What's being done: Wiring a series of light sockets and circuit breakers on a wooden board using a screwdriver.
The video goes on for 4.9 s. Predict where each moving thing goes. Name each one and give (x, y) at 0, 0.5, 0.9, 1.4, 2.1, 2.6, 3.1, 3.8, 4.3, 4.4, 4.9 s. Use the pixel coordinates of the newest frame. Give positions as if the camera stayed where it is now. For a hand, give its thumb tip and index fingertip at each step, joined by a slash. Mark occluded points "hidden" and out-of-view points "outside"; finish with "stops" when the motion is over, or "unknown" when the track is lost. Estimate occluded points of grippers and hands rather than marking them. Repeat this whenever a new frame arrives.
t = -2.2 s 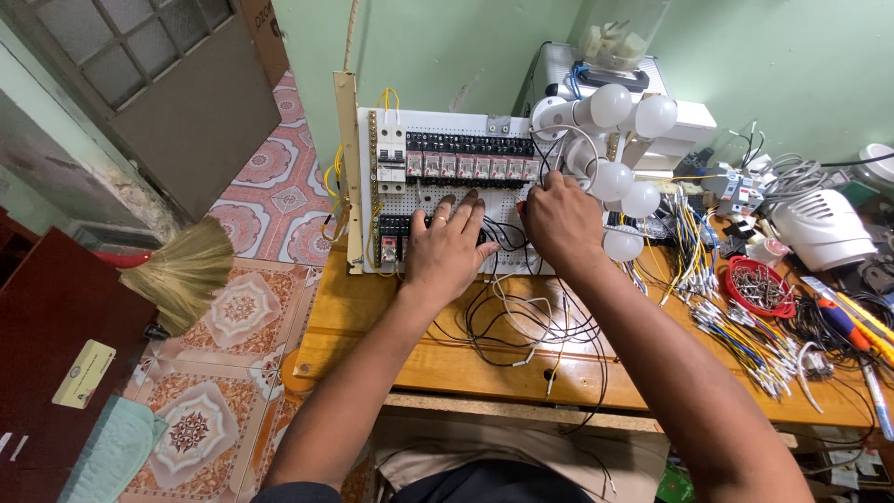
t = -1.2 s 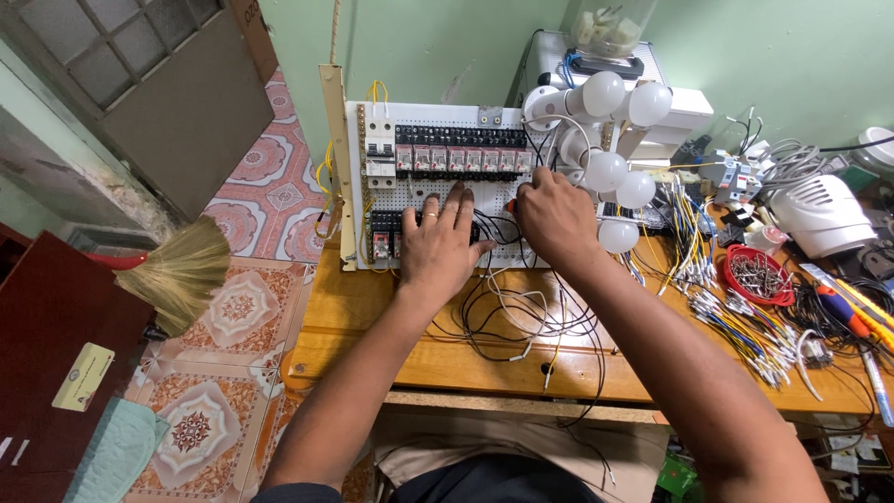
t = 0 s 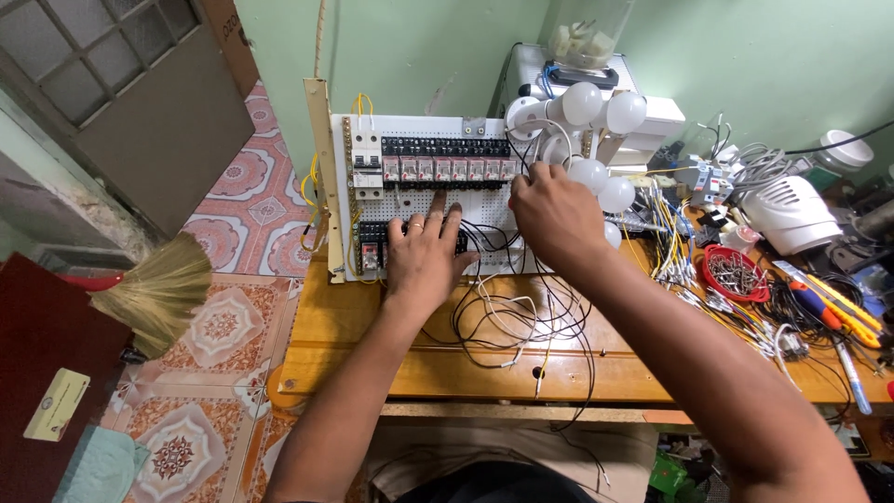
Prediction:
orange and blue screwdriver: (509, 170) (512, 129) (497, 108) (505, 103) (504, 102) (499, 87) (499, 80) (516, 55) (595, 67) (660, 91) (772, 244)
long white wire: (567, 137) (507, 142) (504, 141) (510, 142) (509, 137) (506, 125) (498, 114) (499, 96) (514, 104) stops
left hand: (478, 260)/(456, 209) (479, 251)/(453, 206) (479, 253)/(454, 206) (485, 242)/(462, 214) (551, 250)/(534, 178) (551, 249)/(532, 178) (550, 253)/(532, 180) (550, 253)/(532, 182) (551, 248)/(536, 186) (550, 244)/(534, 188) (533, 189)/(528, 182)
right hand: (527, 199)/(528, 193) (522, 132)/(521, 116) (507, 95)/(513, 104) (507, 86)/(503, 98) (512, 86)/(507, 93) (519, 89)/(515, 88) (530, 85)/(526, 88) (544, 61)/(529, 67) (573, 60)/(562, 40) (616, 77)/(611, 62) (791, 200)/(781, 191)

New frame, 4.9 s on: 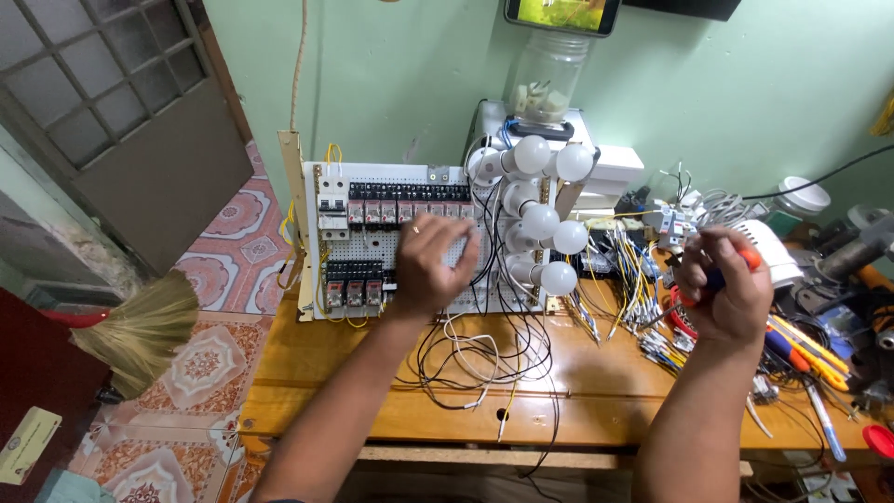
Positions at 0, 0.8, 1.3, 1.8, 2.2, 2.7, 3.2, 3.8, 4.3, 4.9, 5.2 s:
orange and blue screwdriver: (705, 285) (665, 299) (654, 304) (652, 302) (652, 300) (655, 298) (652, 296) stops
long white wire: (468, 151) (466, 126) (467, 131) (476, 143) (463, 168) (464, 170) (463, 170) (466, 173) (464, 172) (495, 211) (486, 239)
left hand: (477, 232)/(474, 225) (467, 163)/(460, 159) (464, 144)/(471, 137) (474, 145)/(482, 145) (475, 143)/(480, 141) (468, 155)/(485, 152) (467, 154)/(479, 151) (467, 161)/(484, 162) (468, 159)/(489, 160) (486, 162)/(492, 150) (483, 256)/(478, 241)
right hand: (717, 244)/(709, 236) (670, 264)/(664, 255) (642, 266)/(636, 260) (630, 268)/(628, 262) (629, 268)/(628, 262) (625, 270)/(624, 264) stops

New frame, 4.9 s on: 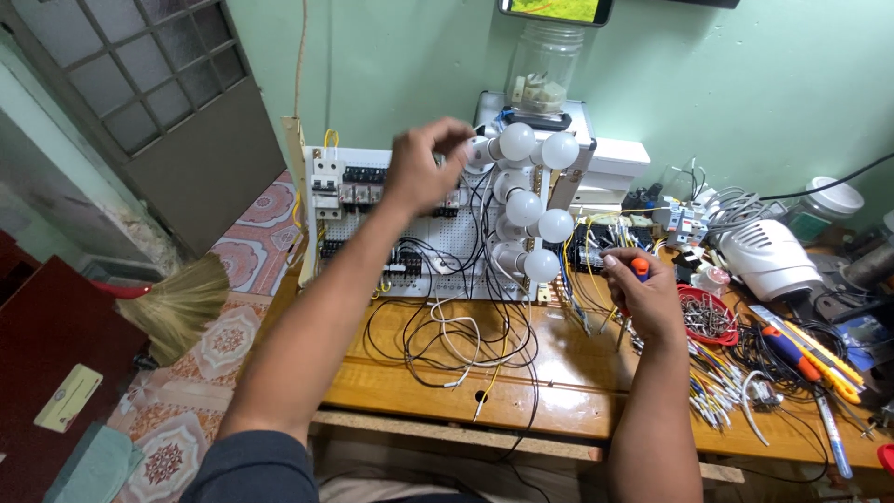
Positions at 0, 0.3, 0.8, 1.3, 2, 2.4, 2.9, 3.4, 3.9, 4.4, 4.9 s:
orange and blue screwdriver: (633, 289) (633, 292) (633, 293) (632, 293) (629, 290) (604, 345) (422, 473) (427, 455) (473, 395) (463, 390) (473, 381)
long white wire: (476, 196) (472, 225) (481, 230) (464, 236) (379, 289) (360, 320) (440, 341) (443, 335) (458, 321) (452, 320) (451, 318)
left hand: (467, 147)/(474, 136) (467, 241)/(465, 227) (480, 241)/(481, 233) (473, 246)/(472, 258) (288, 381)/(292, 369) (241, 438)/(236, 429) (342, 458)/(345, 442) (372, 401)/(382, 365) (406, 372)/(412, 354) (410, 377)/(404, 374) (408, 378)/(414, 382)
right hand: (608, 262)/(607, 257) (609, 263)/(608, 256) (609, 265)/(609, 257) (607, 266)/(606, 259) (597, 269)/(596, 269) (561, 323)/(562, 310) (371, 474)/(374, 457) (387, 445)/(395, 445) (433, 380)/(434, 376) (420, 379)/(422, 373) (427, 377)/(428, 376)

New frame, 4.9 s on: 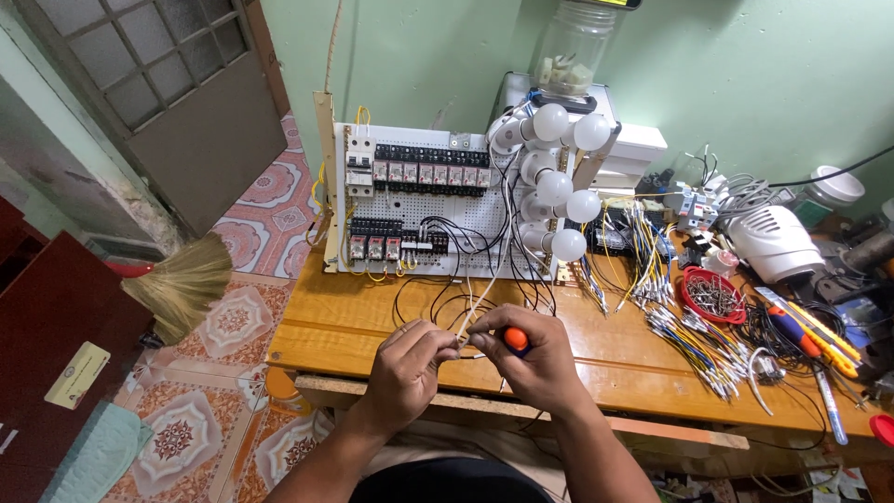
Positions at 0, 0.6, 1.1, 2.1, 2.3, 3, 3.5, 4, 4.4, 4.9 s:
orange and blue screwdriver: (515, 341) (509, 346) (485, 353) (492, 363) (490, 362) (511, 335) (437, 226) hidden hidden hidden
long white wire: (492, 284) (498, 286) (499, 283) (462, 278) (457, 281) (461, 280) (452, 280) stops
left hand: (448, 340)/(456, 344) (452, 359)/(447, 368) (444, 353)/(441, 350) (397, 213)/(395, 219) (400, 211)/(394, 221) (397, 207)/(396, 221) (401, 211)/(396, 220) (398, 211)/(395, 218) stops
right hand: (472, 338)/(472, 336) (464, 350)/(470, 353) (444, 366)/(439, 349) (459, 370)/(455, 362) (457, 371)/(455, 360) (490, 342)/(480, 328) (435, 233)/(445, 219) (381, 185)/(385, 187) (383, 195)/(378, 191) (386, 204)/(372, 196)

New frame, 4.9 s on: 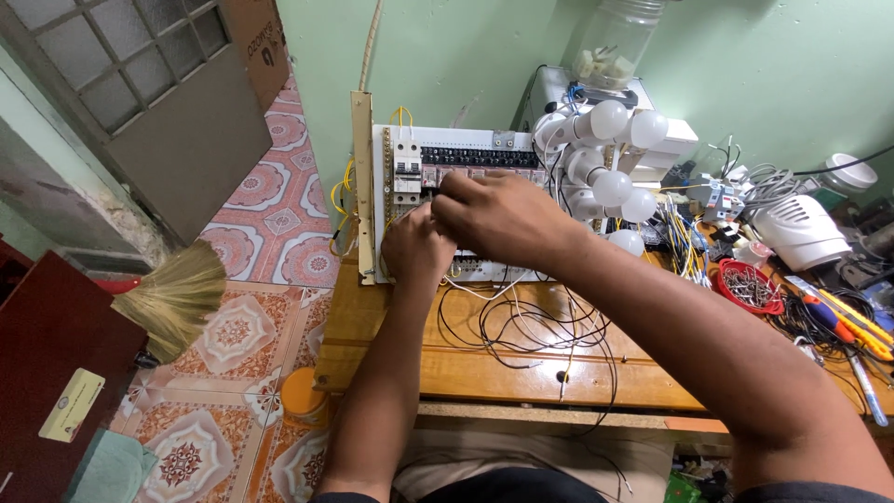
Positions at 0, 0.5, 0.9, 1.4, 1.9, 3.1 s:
orange and blue screwdriver: hidden hidden (457, 195) (472, 196) (494, 198) (471, 197)
left hand: (440, 224)/(438, 231) (442, 225)/(442, 233) (439, 220)/(439, 227) (443, 215)/(443, 222) (444, 214)/(443, 222) (445, 209)/(446, 212)
right hand: (454, 219)/(438, 211) (460, 212)/(449, 207) (471, 217)/(449, 206) (501, 206)/(494, 203) (511, 211)/(510, 214) (485, 209)/(484, 212)

